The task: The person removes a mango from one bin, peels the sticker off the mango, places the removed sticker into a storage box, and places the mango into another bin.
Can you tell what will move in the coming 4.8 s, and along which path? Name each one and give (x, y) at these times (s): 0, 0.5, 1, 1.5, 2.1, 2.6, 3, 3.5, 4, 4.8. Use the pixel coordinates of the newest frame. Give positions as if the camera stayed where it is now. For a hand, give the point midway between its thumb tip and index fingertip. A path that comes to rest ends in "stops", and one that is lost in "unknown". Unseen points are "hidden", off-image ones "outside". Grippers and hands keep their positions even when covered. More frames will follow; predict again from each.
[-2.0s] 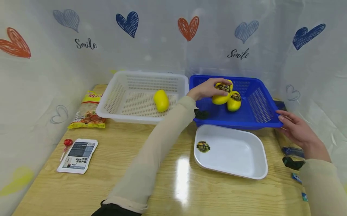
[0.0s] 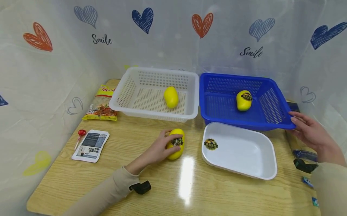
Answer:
left hand: (180, 143) (179, 143) (179, 141) (176, 141) (175, 142) (171, 141) (169, 141) stops
right hand: (290, 116) (282, 107) (224, 114) (183, 130) (176, 134) (173, 135) (170, 136) (170, 136) (173, 137) (174, 136)

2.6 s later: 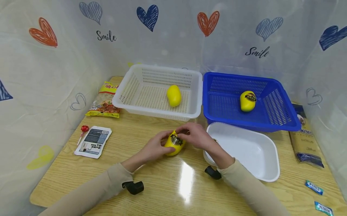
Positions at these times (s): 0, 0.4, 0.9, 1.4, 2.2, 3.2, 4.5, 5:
black and gold sticker: (177, 140) (175, 139) (175, 139) (177, 141) (175, 138) (184, 123) (229, 141) (231, 146)
right hand: (176, 134) (173, 134) (172, 135) (175, 136) (176, 135) (183, 121) (227, 140) (228, 145)

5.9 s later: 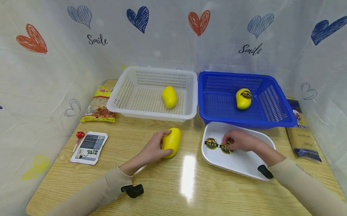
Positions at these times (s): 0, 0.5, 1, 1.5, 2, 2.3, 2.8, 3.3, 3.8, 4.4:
left hand: (171, 142) (171, 142) (171, 142) (171, 142) (172, 141) (171, 139) (169, 139) (166, 139) (128, 103) (110, 97)
right hand: (225, 148) (227, 148) (226, 148) (226, 151) (215, 137) (196, 135) (178, 133) (172, 135) (167, 135) (169, 135)

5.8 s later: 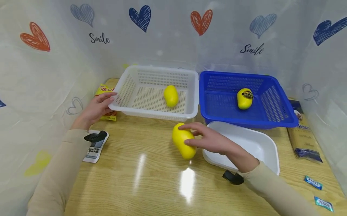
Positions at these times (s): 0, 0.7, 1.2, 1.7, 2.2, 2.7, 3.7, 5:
yellow mango: (184, 141) (196, 114) (174, 92) (154, 82) (151, 91) (140, 104) stops
right hand: (181, 135) (196, 107) (173, 84) (152, 75) (148, 86) (147, 95) (166, 72) (273, 121)

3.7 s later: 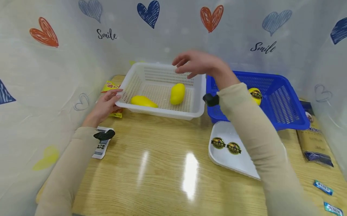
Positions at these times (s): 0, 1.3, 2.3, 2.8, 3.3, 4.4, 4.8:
left hand: (120, 92) (119, 88) (167, 76) (202, 77) (226, 76) (248, 86) (245, 86)
right hand: (173, 70) (285, 123) (303, 116) stops

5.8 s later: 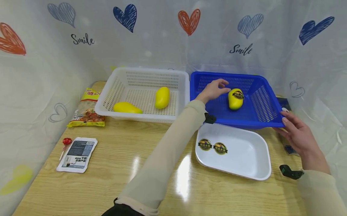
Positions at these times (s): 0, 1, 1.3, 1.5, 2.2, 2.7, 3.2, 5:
yellow mango with sticker: (235, 99) (235, 99) (235, 99) (236, 99) (237, 99) (233, 101) (236, 99) (164, 147)
left hand: (229, 87) (231, 75) (233, 88) (235, 92) (240, 99) (237, 100) (241, 100) (165, 150)

